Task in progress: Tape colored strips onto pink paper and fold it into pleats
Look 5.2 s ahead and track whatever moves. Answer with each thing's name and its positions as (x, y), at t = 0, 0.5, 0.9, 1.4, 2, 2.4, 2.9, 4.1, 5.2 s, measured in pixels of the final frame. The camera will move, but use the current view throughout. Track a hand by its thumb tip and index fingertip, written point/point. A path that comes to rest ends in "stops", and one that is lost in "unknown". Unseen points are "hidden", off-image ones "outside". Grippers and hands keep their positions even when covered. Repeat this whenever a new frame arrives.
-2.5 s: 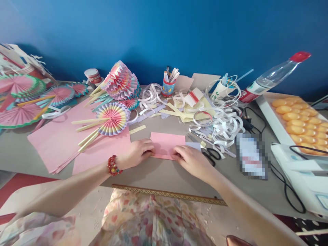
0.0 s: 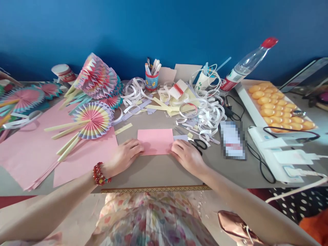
pink pleated paper with yellow and lavender strips: (155, 142) (156, 140) (156, 140) (155, 136) (156, 131) (153, 140) (152, 145) (154, 142) (155, 141)
left hand: (141, 150)/(144, 151) (136, 154)/(145, 151) (130, 160)/(143, 153) (145, 165)/(152, 161) (141, 142)/(145, 139) (142, 148)/(146, 143) (141, 155)/(146, 151) (141, 146)/(140, 150) (140, 141)/(141, 145)
right hand: (172, 148)/(174, 154) (176, 148)/(173, 152) (177, 150)/(173, 153) (174, 149)/(172, 151) (165, 159)/(156, 156) (170, 151)/(163, 150) (172, 156)/(167, 157) (167, 149)/(167, 150) (167, 148)/(167, 149)

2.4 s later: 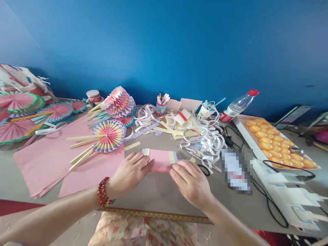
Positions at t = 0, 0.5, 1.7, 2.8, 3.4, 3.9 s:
left hand: (148, 167)/(152, 162) (146, 175)/(151, 171) (147, 166)/(146, 170) (146, 161)/(146, 164) (146, 164)/(145, 168) (144, 161)/(145, 164)
right hand: (174, 173)/(168, 172) (175, 179)/(171, 180) (170, 172)/(171, 173) (171, 171)/(170, 172) stops

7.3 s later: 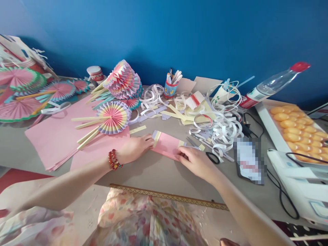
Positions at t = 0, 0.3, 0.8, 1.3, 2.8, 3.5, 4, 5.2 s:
pink pleated paper with yellow and lavender strips: (168, 146) (167, 146) (167, 146) (168, 146) (167, 146) (168, 146) (169, 146) (175, 144)
left hand: (152, 145)/(149, 149) (153, 145)/(149, 148) (153, 145)/(149, 148) (153, 144)/(150, 148) (149, 147)/(159, 148) (161, 184)/(170, 153) (156, 158)/(163, 143) (160, 147)/(164, 147)
right hand: (180, 155)/(179, 158) (183, 156)/(183, 161) (183, 158)/(183, 163) (180, 158)/(184, 163) (182, 161)/(173, 158) (183, 166)/(173, 158) (180, 162)/(175, 161) (187, 157)/(176, 150)

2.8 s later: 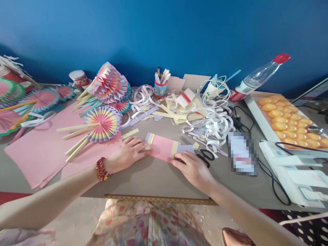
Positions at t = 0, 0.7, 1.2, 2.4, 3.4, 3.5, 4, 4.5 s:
left hand: (143, 151)/(153, 150) (157, 188)/(164, 155) (149, 163)/(156, 145) (152, 151)/(156, 150) (148, 156)/(147, 158) (147, 154)/(147, 157) (146, 151)/(144, 154) (146, 152)/(142, 155)
right hand: (177, 161)/(168, 159) (179, 167)/(168, 159) (174, 163)/(170, 162) (179, 160)/(167, 155) (172, 160)/(172, 163) (172, 158)/(171, 160) (171, 154)/(171, 155) (171, 154)/(171, 155)

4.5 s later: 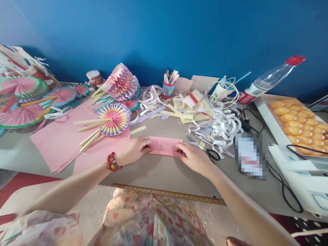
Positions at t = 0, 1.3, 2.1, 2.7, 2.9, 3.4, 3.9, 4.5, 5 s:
pink pleated paper with yellow and lavender strips: (165, 146) (166, 147) (165, 146) (165, 147) (165, 145) (165, 146) (166, 145) (172, 140) (169, 146)
left hand: (153, 148)/(149, 151) (151, 148)/(150, 153) (151, 148)/(149, 152) (150, 152)/(162, 153) (150, 152)/(163, 153) (147, 151)/(161, 152) (145, 148)/(153, 143) (163, 149)/(162, 155) (154, 147)/(155, 147)
right hand: (176, 152)/(176, 153) (181, 152)/(182, 155) (181, 152)/(182, 155) (183, 153)/(178, 153) (184, 153)/(176, 153) (183, 154)/(178, 156) (180, 154)/(178, 155) (168, 165)/(165, 162) (180, 152)/(176, 152)

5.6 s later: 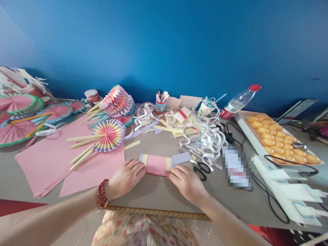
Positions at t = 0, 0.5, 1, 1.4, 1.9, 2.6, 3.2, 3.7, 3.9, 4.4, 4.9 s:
left hand: (143, 171)/(145, 171) (144, 163)/(144, 167) (145, 160)/(143, 165) (145, 160)/(143, 163) (145, 161)/(142, 164) stops
right hand: (171, 175)/(168, 177) (169, 169)/(168, 170) (167, 165)/(168, 167) (168, 165)/(167, 166) (167, 165)/(167, 166) (167, 165)/(167, 166) (169, 166)/(169, 168) stops

